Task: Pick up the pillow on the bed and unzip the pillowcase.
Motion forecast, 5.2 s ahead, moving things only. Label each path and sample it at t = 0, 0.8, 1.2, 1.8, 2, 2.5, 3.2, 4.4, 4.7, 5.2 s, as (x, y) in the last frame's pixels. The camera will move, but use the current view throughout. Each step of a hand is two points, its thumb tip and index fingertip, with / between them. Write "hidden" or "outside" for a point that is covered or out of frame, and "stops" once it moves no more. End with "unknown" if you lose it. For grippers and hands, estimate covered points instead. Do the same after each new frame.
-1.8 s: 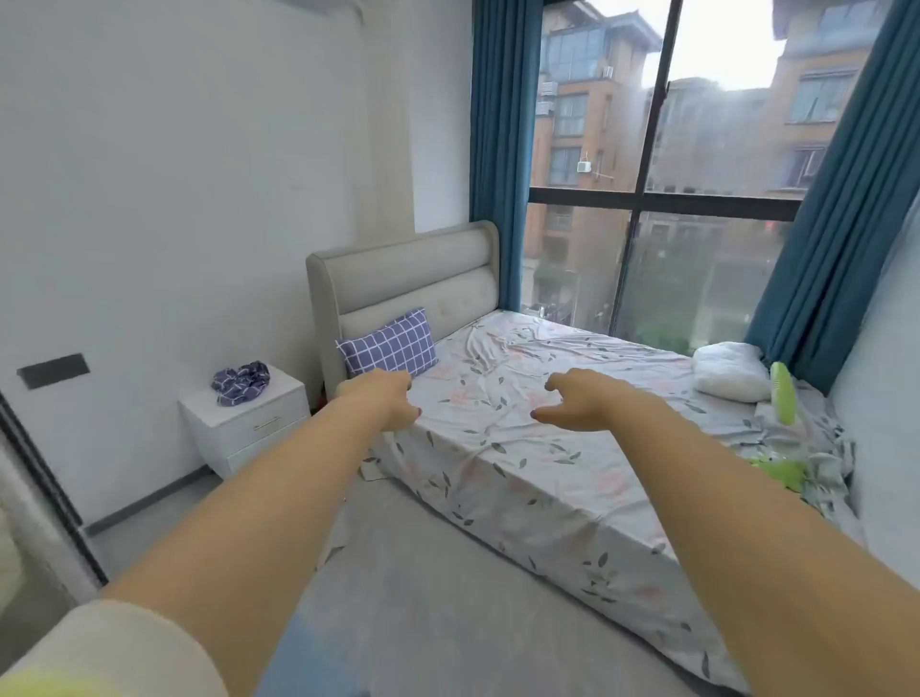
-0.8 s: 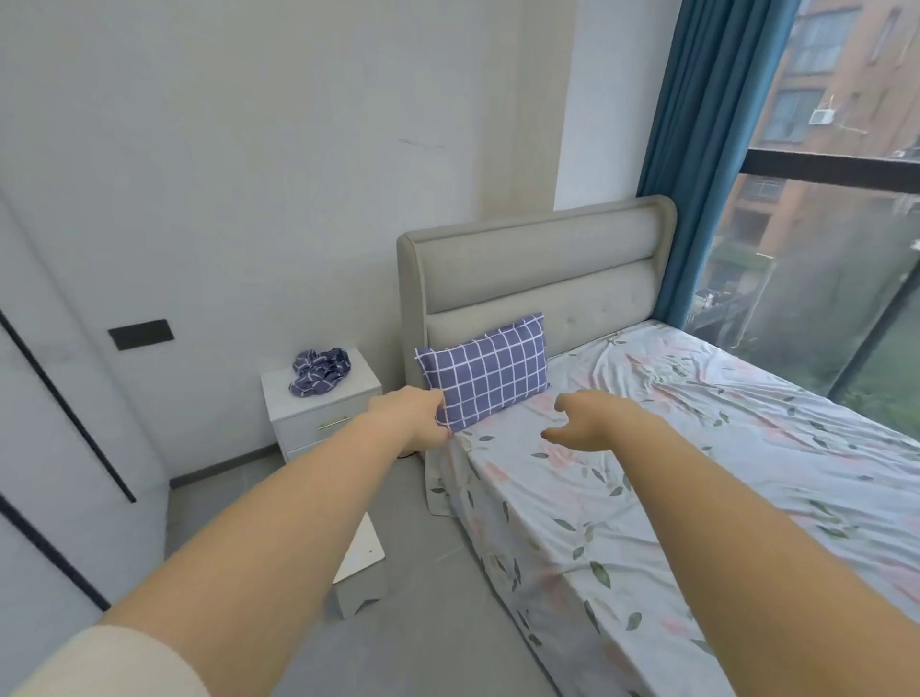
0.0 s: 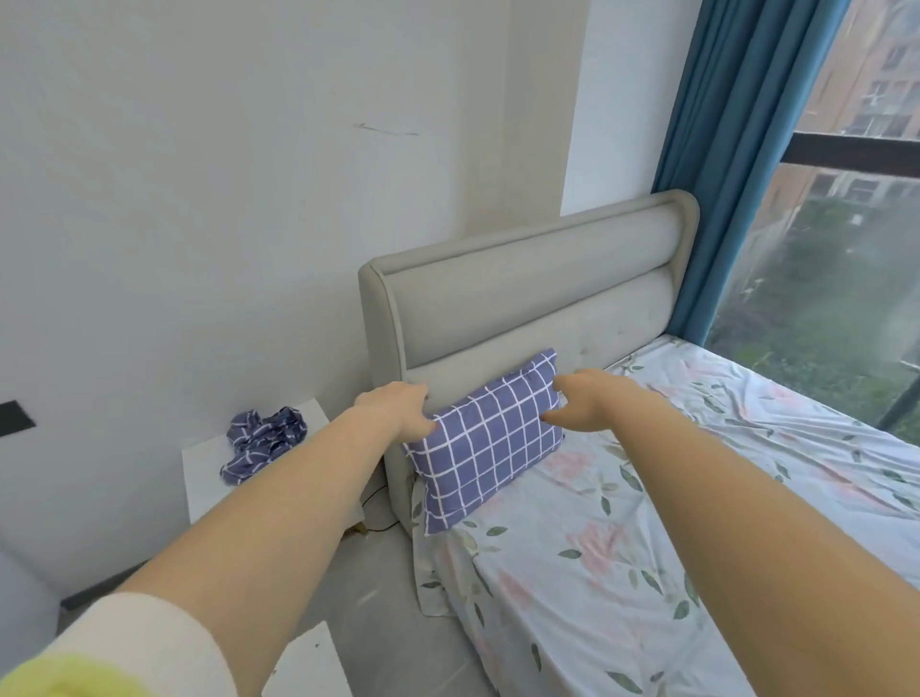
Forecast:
blue checked pillow: (487, 441) (487, 441) (487, 441) (487, 441) (487, 441) (487, 441) (487, 441) (487, 441) (485, 447) (502, 473)
left hand: (438, 421)/(425, 392) (517, 299)/(510, 288) (568, 334)/(568, 327) (565, 440)/(567, 431) (549, 489)/(557, 482) (534, 521)/(547, 512) (515, 523)/(531, 508) (462, 443)/(457, 412) (468, 449)/(456, 420) (477, 445)/(480, 437)
right hand: (542, 413)/(557, 388) (584, 298)/(604, 294) (611, 342)/(636, 349) (589, 458)/(610, 470) (562, 510)/(578, 524) (557, 547)/(579, 547) (534, 550)/(557, 546) (467, 509)/(507, 504) (477, 509)/(515, 505) (502, 504)/(495, 500)

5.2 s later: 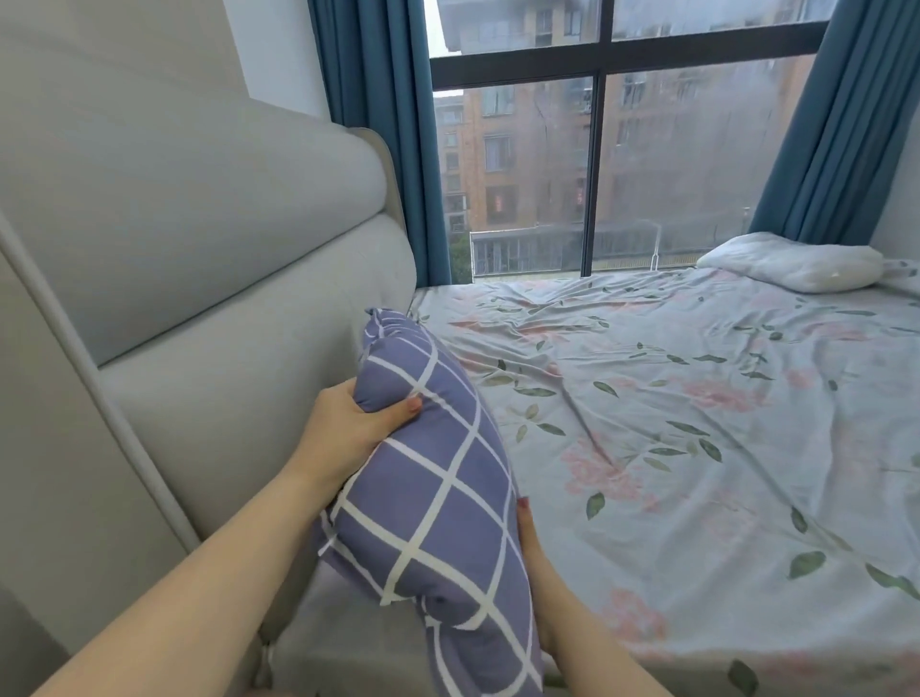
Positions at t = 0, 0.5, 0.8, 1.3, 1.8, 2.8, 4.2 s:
blue checked pillow: (431, 481) (542, 440) (548, 501) (547, 505) (544, 503) (546, 502) (523, 471)
left hand: (420, 404)/(409, 390) (468, 451)/(445, 435) (466, 519)/(459, 521) (472, 507)/(453, 505) (472, 506)/(459, 529) (528, 493)/(528, 503) (543, 466)/(536, 471)
right hand: (512, 496)/(477, 518) (621, 433)/(626, 423) (616, 497)/(638, 487) (609, 528)/(640, 511) (602, 522)/(619, 500) (614, 511)/(625, 498) (686, 479)/(604, 478)

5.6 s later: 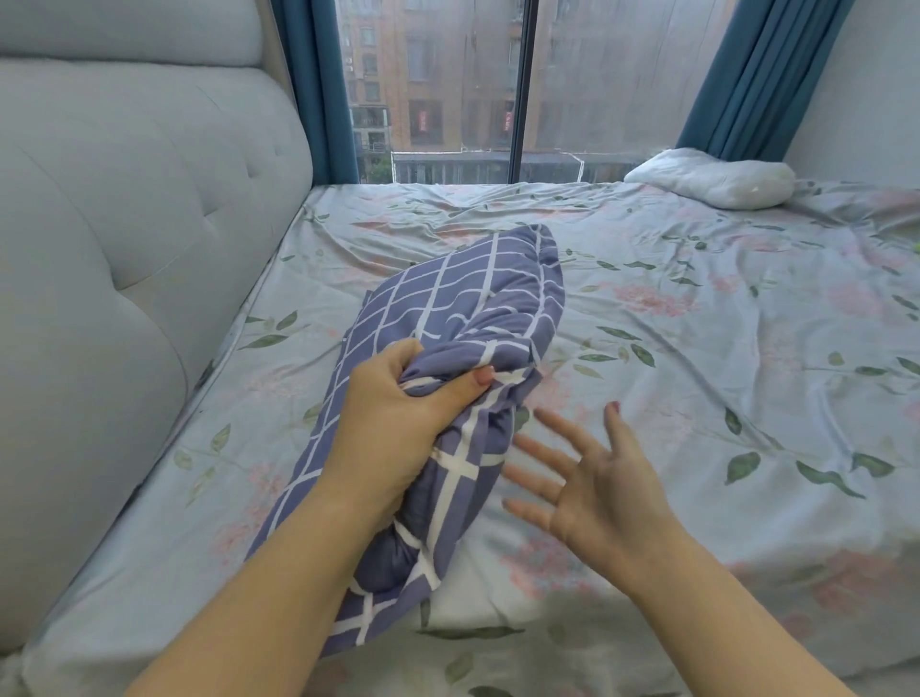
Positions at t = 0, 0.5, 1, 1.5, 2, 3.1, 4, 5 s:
blue checked pillow: (438, 388) (398, 390) (364, 391) (317, 477) (360, 492) (455, 463) (445, 450) (494, 448)

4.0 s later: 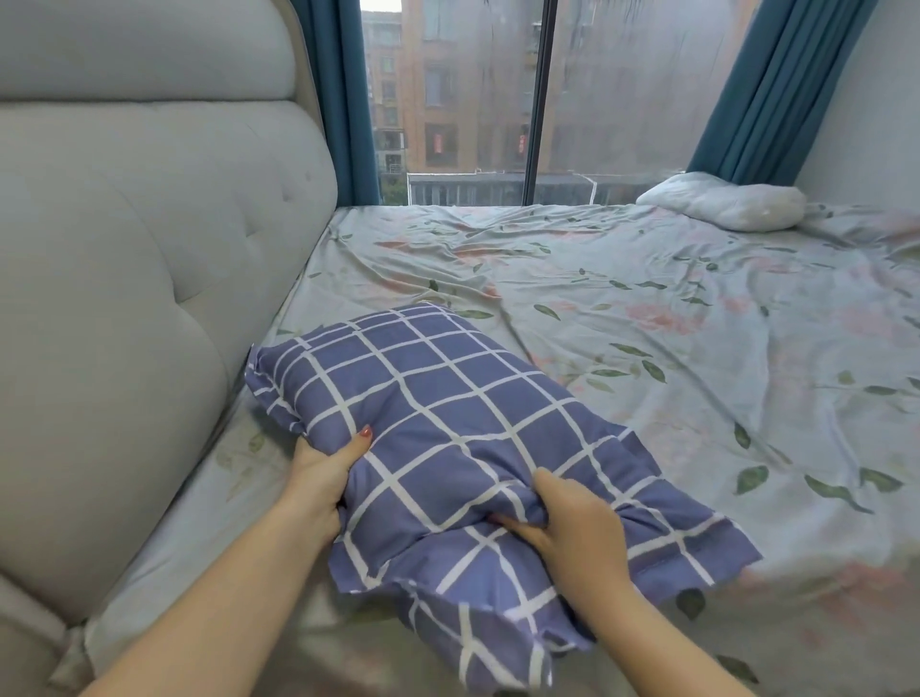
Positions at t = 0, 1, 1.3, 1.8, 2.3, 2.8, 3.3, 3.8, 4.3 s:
blue checked pillow: (467, 453) (512, 453) (506, 432) (507, 452) (498, 455) (522, 445) (528, 444) (464, 406) (458, 449)
left hand: (370, 426)/(343, 415) (342, 406)/(290, 425) (340, 397)/(317, 412) (356, 412)/(281, 451) (398, 413)/(340, 393) (357, 410)/(349, 437) (433, 389)/(433, 430) (397, 415)/(398, 435) (365, 415)/(325, 417)
right hand: (492, 501)/(548, 510) (474, 492)/(533, 451) (525, 427)/(578, 430) (597, 468)/(589, 403) (534, 432)/(598, 388) (637, 371)/(643, 374) (609, 415)/(614, 407) (572, 331)/(576, 334) (577, 428)/(560, 431)

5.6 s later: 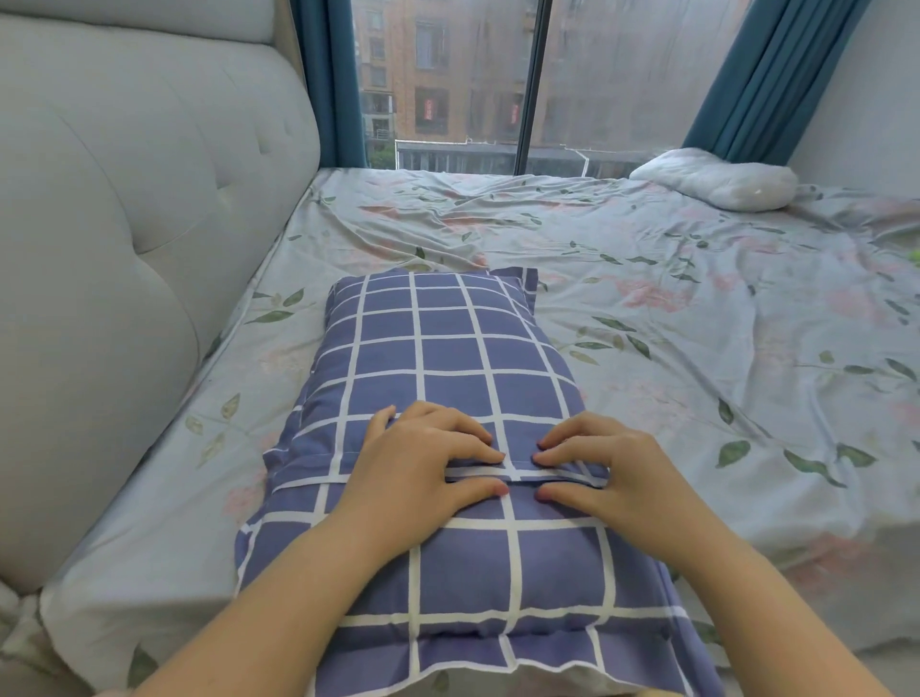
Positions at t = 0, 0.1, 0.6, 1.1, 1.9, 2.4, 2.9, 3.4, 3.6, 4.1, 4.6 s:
blue checked pillow: (446, 446) (444, 442) (453, 443) (446, 443) (446, 435) (447, 439) (465, 445) (437, 449) stops
left hand: (514, 475)/(510, 451) (509, 466)/(506, 460) (537, 458)/(533, 460) (530, 444)/(529, 453) (551, 436)/(541, 444) (520, 440)/(517, 432) (455, 415)/(457, 422) (383, 490)/(389, 454) (371, 491)/(382, 458) (359, 435)/(370, 442) (340, 426)/(342, 423)
right hand: (537, 490)/(530, 461) (536, 486)/(531, 464) (548, 469)/(550, 473) (599, 481)/(591, 478) (592, 448)/(595, 472) (573, 450)/(591, 464) (596, 408)/(605, 429) (456, 453)/(458, 442) (453, 462)/(455, 446) (476, 431)/(472, 445) (475, 426)/(483, 426)

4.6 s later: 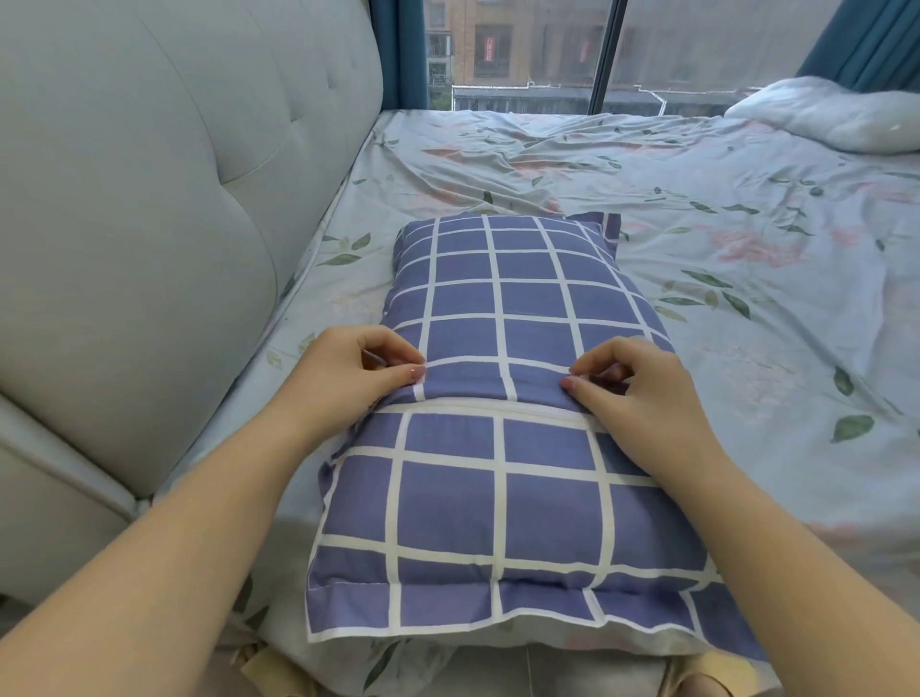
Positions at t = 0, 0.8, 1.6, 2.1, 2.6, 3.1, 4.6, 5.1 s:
left hand: (421, 366)/(423, 364) (377, 400)/(383, 402) (391, 378)/(400, 377) (371, 407)/(367, 409) (373, 399)/(396, 408) (380, 404)/(410, 401) (367, 359)/(399, 378) (392, 349)/(401, 407)
right hand: (563, 375)/(573, 375) (479, 378)/(477, 372) (488, 373)/(497, 387) (490, 380)/(502, 387) (493, 379)/(502, 387) (495, 380)/(505, 387) (407, 408)/(390, 382) (373, 411)/(422, 412)

